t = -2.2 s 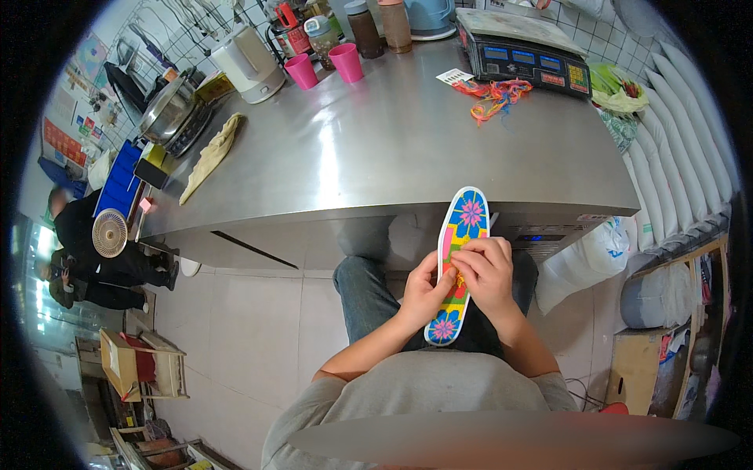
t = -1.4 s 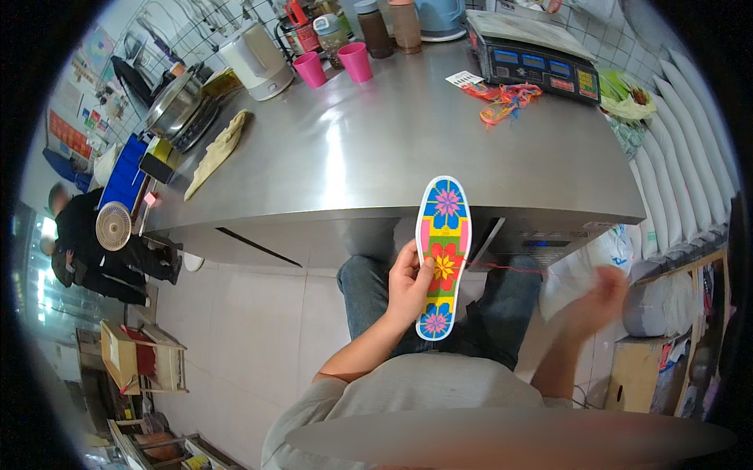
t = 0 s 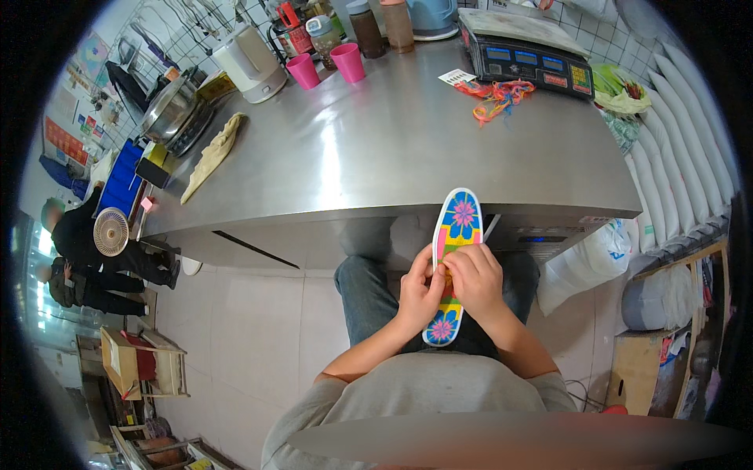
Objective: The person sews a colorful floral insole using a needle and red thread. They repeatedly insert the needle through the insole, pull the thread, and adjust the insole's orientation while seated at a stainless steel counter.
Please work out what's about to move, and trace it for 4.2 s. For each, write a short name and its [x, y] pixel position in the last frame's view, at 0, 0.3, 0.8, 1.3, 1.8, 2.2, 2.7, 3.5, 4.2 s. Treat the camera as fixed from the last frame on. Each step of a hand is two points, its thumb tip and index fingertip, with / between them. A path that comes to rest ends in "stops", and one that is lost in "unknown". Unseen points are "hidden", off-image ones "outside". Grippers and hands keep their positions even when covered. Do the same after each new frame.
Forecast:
colorful floral insole: [451, 268] [459, 261] [446, 279] [426, 252] [379, 231] [352, 212] [365, 98] [367, 107] [371, 105]
needle with red thread: [446, 263] hidden hidden hidden hidden hidden [420, 69] [386, 94] [389, 93]
left hand: [441, 268]/[436, 245] [448, 260]/[448, 241] [435, 268]/[445, 248] [408, 251]/[409, 232] [356, 222]/[361, 208] [332, 207]/[335, 193] [366, 86]/[401, 70] [383, 96]/[417, 89] [376, 93]/[408, 86]
right hand: [452, 264]/[453, 259] [483, 258]/[478, 247] [464, 254]/[439, 254] [508, 226]/[499, 224] [608, 239]/[604, 233] [639, 235]/[633, 231] [435, 74]/[434, 69] [401, 100]/[393, 88] [405, 101]/[398, 90]

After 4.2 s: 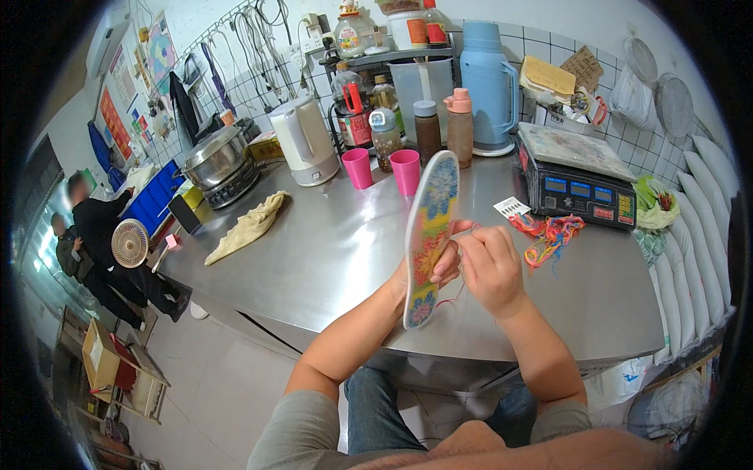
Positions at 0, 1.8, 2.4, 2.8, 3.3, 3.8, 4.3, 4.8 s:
colorful floral insole: [428, 241] [468, 255] [398, 205] [445, 231] [455, 241] [456, 242] [463, 247] [457, 235]
needle with red thread: [453, 239] hidden hidden [483, 215] [461, 227] [462, 230] [479, 283] [485, 252]
left hand: [436, 230]/[469, 225] [471, 234]/[477, 225] [386, 201]/[384, 196] [436, 218]/[439, 207] [451, 231]/[453, 220] [453, 234]/[454, 220] [454, 239]/[454, 220] [447, 227]/[449, 211]
right hand: [467, 249]/[464, 239] [480, 225]/[479, 221] unknown

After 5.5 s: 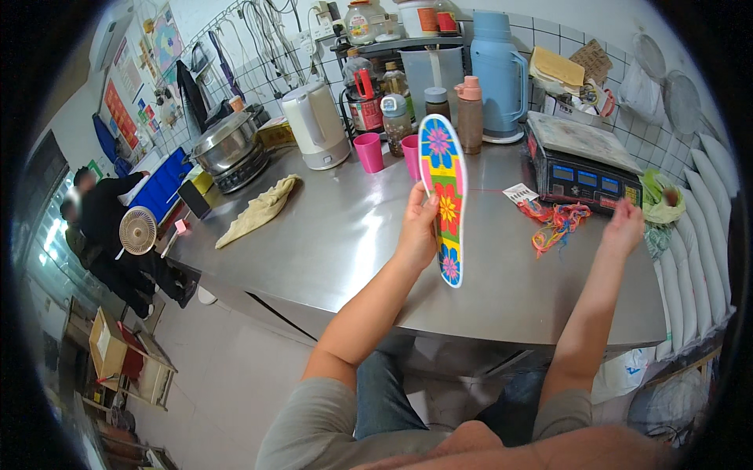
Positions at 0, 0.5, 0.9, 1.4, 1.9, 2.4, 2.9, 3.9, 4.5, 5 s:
colorful floral insole: [446, 203] [422, 214] [436, 221] [436, 220] [477, 224] [473, 223] [420, 200] [469, 222] [468, 228] [468, 232]
needle with red thread: [547, 196] [532, 183] [459, 214] [460, 217] [465, 216] [470, 214] [547, 203] [474, 209] [469, 211] [466, 213]
left hand: [434, 193]/[436, 182] [419, 190]/[457, 182] [446, 202]/[465, 231] [451, 205]/[464, 235] [469, 216]/[466, 194] [468, 220]/[469, 205] [413, 192]/[416, 184] [464, 215]/[470, 206] [465, 222]/[462, 200] [463, 217]/[463, 200]
right hand: [633, 203]/[630, 202] [552, 188]/[552, 182] [475, 226]/[470, 213] [473, 229]/[470, 215] [480, 215]/[478, 201] [475, 218]/[475, 210] [674, 226]/[673, 225] [481, 217]/[482, 208] [473, 225]/[476, 217] [474, 213]/[476, 208]

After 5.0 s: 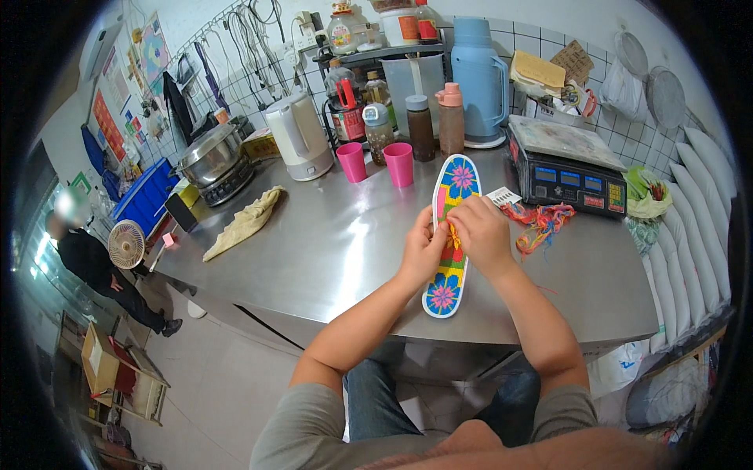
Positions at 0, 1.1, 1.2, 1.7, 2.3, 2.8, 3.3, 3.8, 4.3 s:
colorful floral insole: [451, 237] [413, 208] [385, 201] [416, 227] [419, 228] [421, 228] [422, 228] [431, 230] [455, 237]
needle with red thread: [448, 219] [509, 198] [514, 201] [448, 213] [440, 221] [442, 223] [444, 223] [446, 222] [479, 279]
left hand: [446, 223]/[445, 206] [399, 198]/[403, 187] [374, 192]/[377, 180] [421, 209]/[462, 212] [427, 209]/[424, 252] [430, 211]/[426, 251] [430, 213]/[427, 252] [435, 214]/[448, 227] [442, 222]/[443, 217]
right hand: [456, 219]/[458, 214] [630, 210]/[625, 207] [638, 215]/[631, 211] [466, 225]/[463, 216] [456, 233]/[452, 221] [458, 231]/[453, 222] [457, 232]/[455, 222] [460, 229]/[459, 220] [456, 219]/[449, 213]

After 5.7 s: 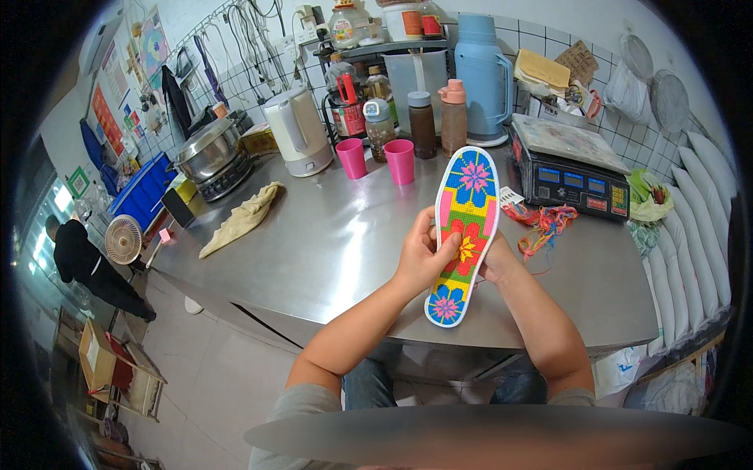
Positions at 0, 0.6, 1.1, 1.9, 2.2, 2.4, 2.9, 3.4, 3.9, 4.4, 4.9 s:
colorful floral insole: [464, 240] [463, 240] [433, 236] [420, 237] [424, 236] [450, 239] [458, 233] [446, 235] [417, 213] [452, 232] [452, 231]
needle with red thread: [535, 271] [534, 272] [450, 225] [444, 228] [444, 226] [467, 266] [482, 278] [485, 207] [513, 199] [458, 216] [458, 216]
left hand: [459, 234]/[451, 211] [458, 234]/[450, 206] [434, 218]/[461, 215] [449, 215]/[428, 254] [434, 213]/[454, 229] [441, 217]/[456, 211] [451, 225]/[444, 200] [442, 220]/[447, 213] [409, 200]/[414, 195] [447, 221]/[451, 215] [448, 221]/[452, 214]
right hand: [465, 219]/[450, 216] [466, 217]/[447, 219] [456, 226]/[456, 222] [456, 235]/[460, 229] [460, 230]/[460, 227] [458, 225]/[457, 221] [471, 216]/[467, 207] [536, 199]/[528, 203] [635, 196]/[636, 194] [467, 225]/[466, 216] [468, 227]/[467, 217]

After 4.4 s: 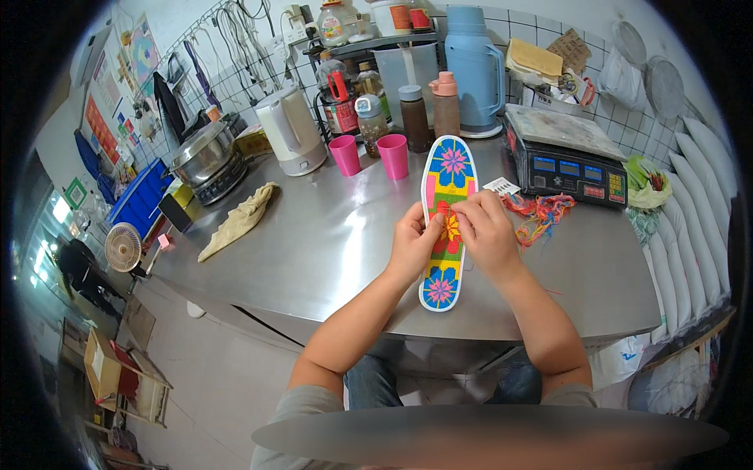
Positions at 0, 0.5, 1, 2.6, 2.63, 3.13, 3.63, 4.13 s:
colorful floral insole: [447, 224] [446, 223] [447, 226] [403, 219] [408, 220] [416, 223] [417, 223] [422, 223]
needle with red thread: [452, 208] [451, 208] [450, 213] hidden hidden [438, 214] stops
left hand: [442, 214]/[445, 207] [442, 214]/[446, 206] [444, 218]/[442, 204] [401, 198]/[433, 187] [406, 199]/[442, 191] [423, 207]/[462, 209] [423, 203]/[435, 242] [428, 208]/[451, 216]
right hand: [461, 217]/[460, 208] [463, 219]/[461, 209] [456, 224]/[456, 216] [570, 176]/[569, 170] [533, 188]/[534, 180] [452, 226]/[450, 215] stops

